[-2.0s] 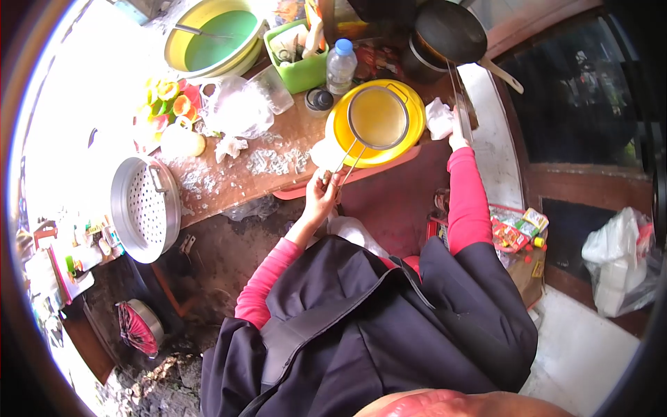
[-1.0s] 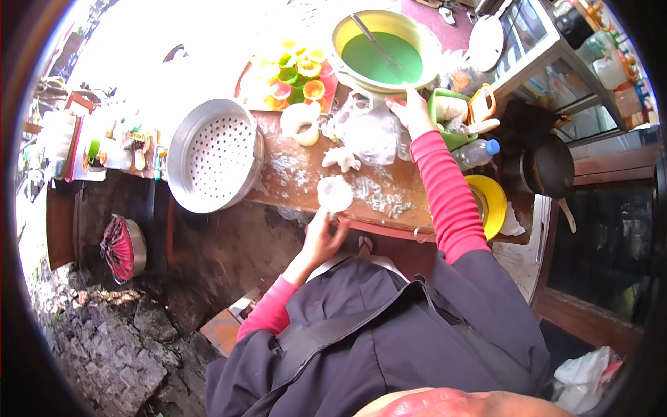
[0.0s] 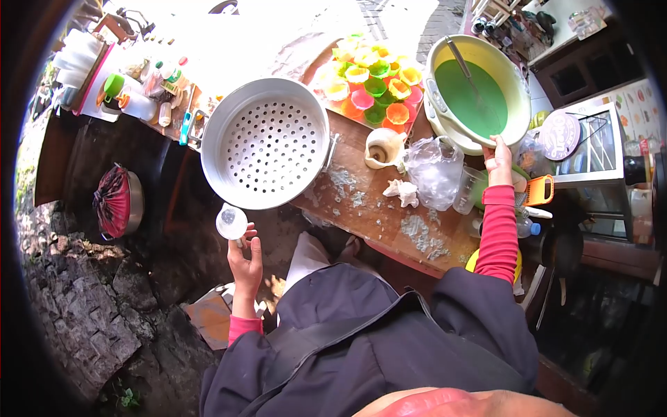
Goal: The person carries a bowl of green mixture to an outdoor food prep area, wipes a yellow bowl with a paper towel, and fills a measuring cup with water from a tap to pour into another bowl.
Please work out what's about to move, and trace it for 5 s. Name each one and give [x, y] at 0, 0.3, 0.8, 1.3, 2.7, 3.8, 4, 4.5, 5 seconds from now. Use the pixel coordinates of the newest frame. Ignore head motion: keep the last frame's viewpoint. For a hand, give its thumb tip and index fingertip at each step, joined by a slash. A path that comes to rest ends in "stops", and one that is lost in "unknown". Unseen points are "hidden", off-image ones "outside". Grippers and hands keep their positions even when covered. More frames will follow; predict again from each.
small white plastic strainer: [231, 222] [191, 209] [132, 185] [135, 179] [211, 218] [270, 237] [291, 239] [343, 239] [365, 244]
yellowish bowl of green mixture: [476, 92] [447, 54] [313, 18] [280, 35] [284, 44] stops
metal whisk: [465, 70] [436, 41] [300, 8] [271, 32] [267, 37] stops
pale bowl of white mixture: [450, 130] [450, 130] [450, 130] [450, 130] [467, 109] [408, 234] [406, 236] [408, 220] [413, 223]
left hand: [256, 238]/[248, 225] [215, 225]/[208, 213] [148, 196]/[144, 187] [149, 190]/[146, 181] [239, 234]/[227, 219] [280, 265]/[282, 247] [296, 267]/[300, 250] [343, 266]/[348, 253] [371, 271]/[372, 258]
right hand: [493, 134]/[492, 135] [472, 99]/[470, 99] [334, 49]/[338, 49] [297, 53]/[300, 55] [477, 139]/[477, 140] [419, 275]/[421, 274] [410, 274]/[411, 277] [427, 257]/[431, 259] [438, 267]/[431, 266]

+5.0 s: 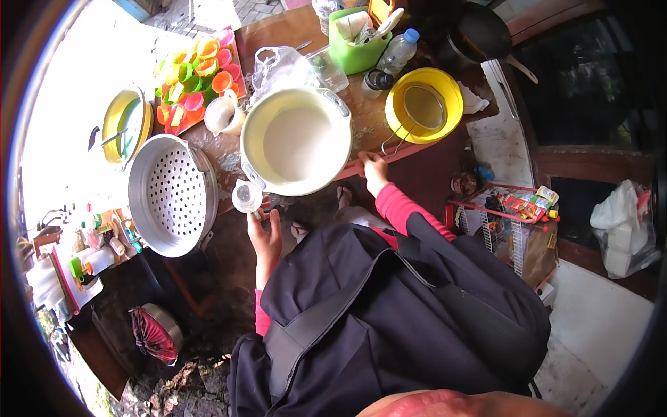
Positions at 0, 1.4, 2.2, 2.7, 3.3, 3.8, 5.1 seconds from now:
small white plastic strainer: [246, 196] [233, 190] [433, 114] [449, 140] hidden hidden hidden
translucent measuring jug: [224, 116] [252, 79] [489, 245] [438, 317] [411, 338] [402, 326] [402, 332]
left hand: [274, 211]/[265, 200] [222, 206]/[229, 203] [421, 123]/[417, 122] [442, 152]/[452, 142] [408, 336]/[405, 334] [398, 330]/[395, 328] [399, 337]/[398, 336]
right hand: [366, 150]/[361, 154] [284, 101]/[288, 84] [495, 265]/[495, 263] [430, 328]/[429, 328] [405, 340]/[407, 340] [412, 350]/[410, 354] [414, 346]/[413, 353]

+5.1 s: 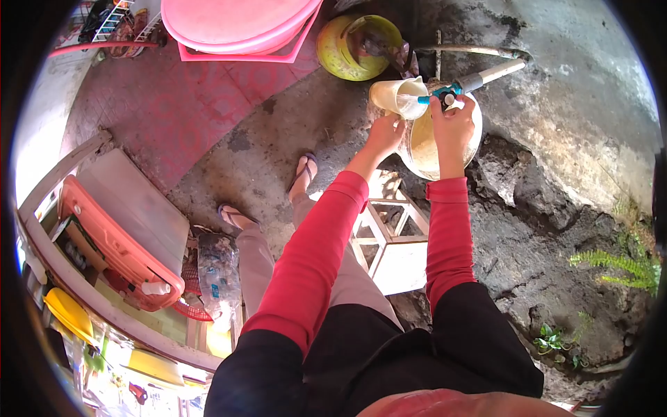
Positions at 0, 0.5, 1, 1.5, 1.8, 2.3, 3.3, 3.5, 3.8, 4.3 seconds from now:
translucent measuring jug: [400, 97] [399, 98] [399, 99] [400, 99] [401, 99] [402, 98] [401, 98] [400, 100] [388, 102] [233, 249]
tap handle: [448, 98] [447, 98] [445, 98] [445, 98] [446, 98] [445, 98] [446, 98] [446, 97] [445, 97] [414, 174]
left hand: [405, 122]/[403, 118] [405, 123]/[402, 119] [404, 125]/[402, 119] [403, 125]/[400, 119] [404, 125]/[402, 120] [406, 124]/[404, 120] [404, 124]/[403, 121] [403, 126]/[402, 123] [389, 127]/[389, 125] [238, 284]/[236, 275]
right hand: [434, 99]/[458, 100] [433, 100]/[457, 98] [432, 100]/[456, 98] [433, 100]/[455, 97] [439, 103]/[455, 92] [439, 102]/[453, 90] [442, 105]/[453, 89] [443, 104]/[449, 88] [441, 107]/[452, 88] [313, 187]/[312, 156]

